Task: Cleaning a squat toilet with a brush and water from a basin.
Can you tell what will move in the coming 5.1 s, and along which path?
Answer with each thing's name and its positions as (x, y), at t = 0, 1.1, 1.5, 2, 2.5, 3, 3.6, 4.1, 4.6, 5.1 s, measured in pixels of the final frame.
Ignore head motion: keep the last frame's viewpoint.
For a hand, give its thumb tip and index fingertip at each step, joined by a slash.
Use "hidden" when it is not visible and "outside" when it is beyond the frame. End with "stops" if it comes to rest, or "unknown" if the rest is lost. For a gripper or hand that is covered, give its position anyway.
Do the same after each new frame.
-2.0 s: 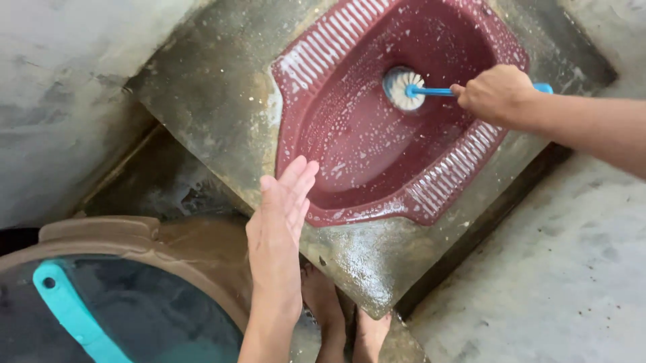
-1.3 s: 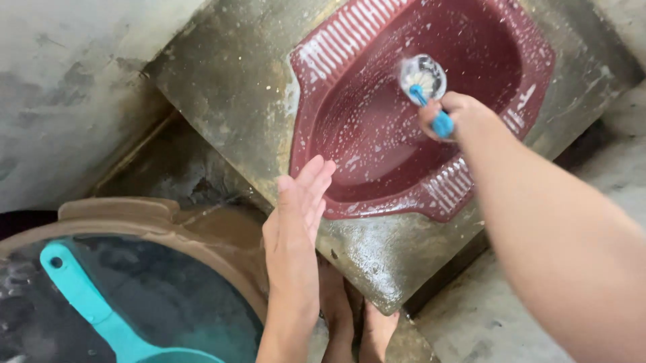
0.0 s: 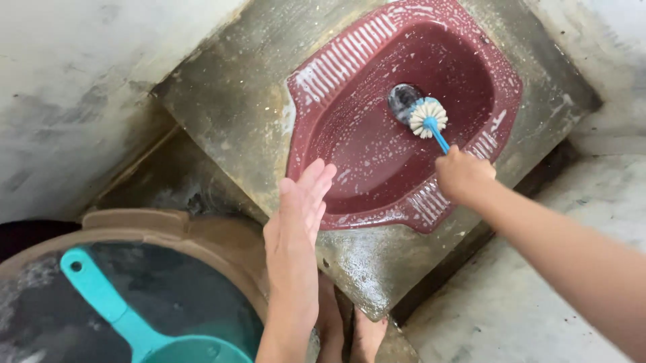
blue toilet brush with white bristles: (439, 138) (416, 112) (439, 85) (418, 108) (431, 91) (420, 112) (387, 116) (451, 119) (439, 109) (466, 126)
left hand: (280, 182)/(320, 165) (300, 173)/(329, 163) (314, 171)/(339, 162) (307, 168)/(335, 157) (308, 181)/(336, 170) (312, 183)/(340, 172) (317, 186)/(345, 174) (308, 187)/(337, 176) (304, 181)/(333, 170) (319, 179)/(347, 167)
right hand: (449, 175)/(450, 172) (419, 112)/(424, 115) (437, 100)/(438, 105) (413, 118)/(410, 123) (427, 101)/(426, 109) (438, 136)/(440, 130) (375, 138)/(388, 137) (480, 137)/(466, 128) (467, 125)/(453, 117) (538, 149)/(487, 130)

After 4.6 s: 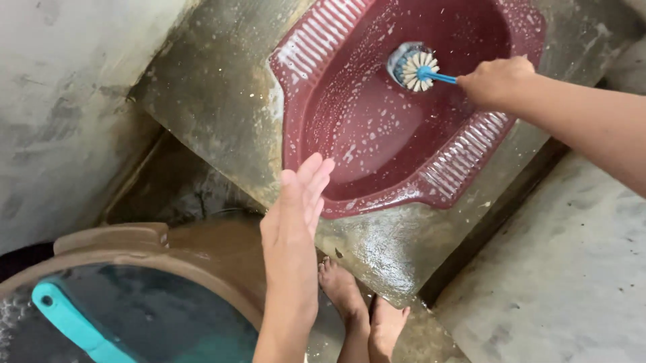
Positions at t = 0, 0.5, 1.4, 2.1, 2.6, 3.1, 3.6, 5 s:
blue toilet brush with white bristles: (442, 78) (473, 93) (433, 86) (495, 88) (436, 84) (493, 85) (475, 62) (429, 153)
left hand: (281, 175)/(319, 158) (296, 172)/(334, 153) (286, 159)/(325, 145) (294, 185)/(332, 164) (296, 183)/(331, 161) (298, 186)/(334, 163) (295, 185)/(328, 162) (303, 220)/(341, 186)
right hand: (475, 91)/(459, 84) (559, 110)/(498, 95) (462, 105)/(455, 102) (572, 100)/(518, 86) (469, 98)/(455, 93) (587, 92)/(530, 82) (528, 78)/(516, 62) (433, 200)/(439, 187)

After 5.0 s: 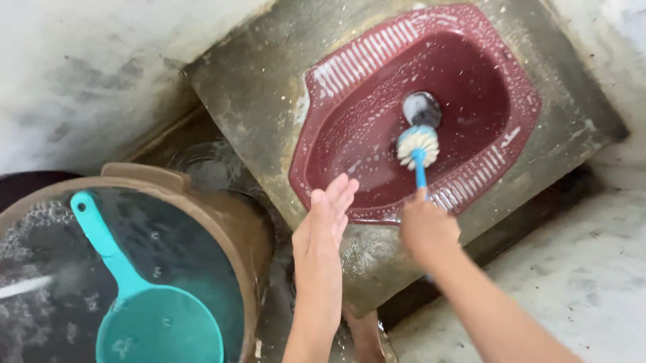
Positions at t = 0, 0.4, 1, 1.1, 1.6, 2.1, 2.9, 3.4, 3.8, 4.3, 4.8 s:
blue toilet brush with white bristles: (421, 176) (363, 205) (425, 122) (415, 111) (428, 77) (440, 121) (448, 99) (422, 101) (459, 105) (489, 86) (504, 90)
left hand: (312, 194)/(345, 179) (324, 210)/(354, 193) (338, 195)/(362, 184) (339, 187)/(361, 181) (345, 131)/(367, 126) (330, 116)/(346, 113) (356, 108)/(368, 106) (356, 113)/(370, 107) (364, 121)/(376, 116) (356, 127)/(368, 123) (348, 124)/(366, 119)
right hand: (415, 218)/(423, 208) (368, 262)/(372, 223) (431, 147)/(433, 138) (421, 135)/(418, 123) (401, 121)/(400, 122) (470, 145)/(456, 128) (466, 117)/(463, 98) (411, 116)/(414, 121) (497, 127)/(474, 115) (530, 114)/(503, 91) (542, 133)/(523, 100)

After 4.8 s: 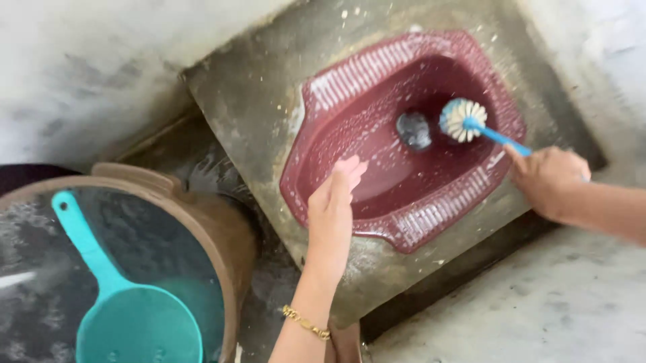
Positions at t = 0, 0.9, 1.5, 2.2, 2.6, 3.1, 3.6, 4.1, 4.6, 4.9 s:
blue toilet brush with white bristles: (493, 135) (365, 182) (392, 159) (380, 194) (353, 186) (272, 207) (274, 218) (300, 201) (318, 197) (340, 213)
turquoise plastic water dipper: (133, 319) (133, 319) (133, 319) (133, 319) (133, 319) (133, 319) (177, 346) (187, 332) (200, 310) (173, 349)
left hand: (338, 167)/(356, 160) (325, 194)/(348, 181) (310, 191)/(332, 180) (123, 283)/(180, 232) outside/(76, 296) outside/(26, 354) (129, 323)/(143, 290) (100, 341)/(107, 317) (138, 325)/(126, 324) outside
right hand: (527, 179)/(510, 147) (363, 222)/(371, 199) (395, 190)/(398, 179) (386, 224)/(380, 215) (347, 214)/(343, 212) (264, 235)/(262, 232) (270, 246)/(268, 243) (297, 227)/(295, 223) (319, 224)/(317, 219) (339, 239)/(332, 234)

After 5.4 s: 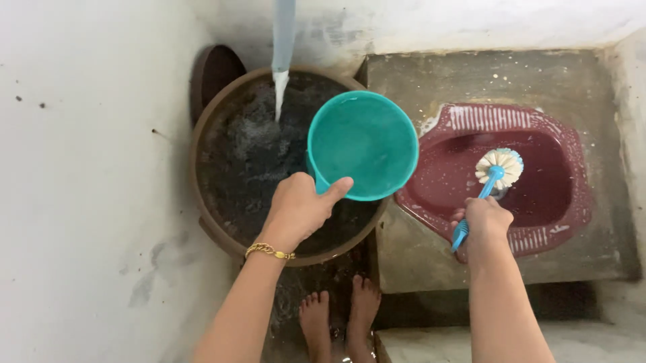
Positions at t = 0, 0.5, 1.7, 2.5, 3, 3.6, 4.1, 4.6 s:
blue toilet brush with white bristles: (489, 187) (523, 193) (519, 199) (508, 203) (510, 209) (498, 215) (488, 208) (484, 215)
turquoise plastic water dipper: (358, 151) (395, 121) (452, 168) (436, 163) (433, 157) (436, 155) (466, 142) (484, 125)
left hand: (351, 184)/(318, 219) (393, 158)/(355, 191) (462, 193)/(447, 210) (442, 188)/(426, 198) (441, 185)/(428, 193) (445, 187)/(429, 190) (471, 178)/(453, 179) (478, 167)/(467, 161)
right hand: (471, 205)/(468, 200) (501, 208)/(502, 204) (503, 214)/(517, 209) (493, 218)/(506, 212) (495, 224)/(507, 218) (486, 230)/(496, 225) (481, 223)/(487, 214) (478, 229)/(483, 222)

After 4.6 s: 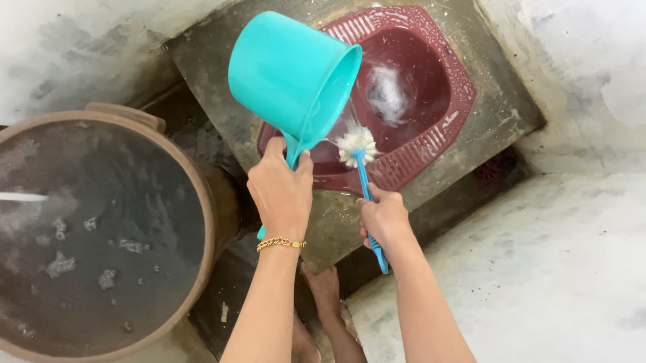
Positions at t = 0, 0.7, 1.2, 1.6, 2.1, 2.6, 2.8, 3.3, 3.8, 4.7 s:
blue toilet brush with white bristles: (363, 179) (361, 177) (353, 168) (350, 169) (314, 190) (283, 214) (288, 213) (285, 209) (313, 198) (350, 183)
turquoise plastic water dipper: (295, 87) (320, 70) (240, 73) (58, 137) (26, 298) outside (2, 319) (82, 298) (55, 272) (276, 119)
left hand: (306, 150)/(291, 149) (305, 139)/(298, 121) (261, 131)/(261, 143) (133, 201)/(157, 206) (88, 359)/(114, 359) (71, 361)/outside (78, 360)/(76, 362) (119, 336)/(143, 345) (101, 330)/(138, 349) (288, 186)/(283, 211)
right hand: (360, 203)/(370, 183) (361, 204)/(370, 183) (353, 198)/(362, 177) (341, 199)/(356, 173) (306, 225)/(322, 193) (276, 248)/(297, 209) (281, 246)/(302, 208) (280, 245)/(302, 206) (306, 234)/(328, 199) (341, 213)/(357, 183)

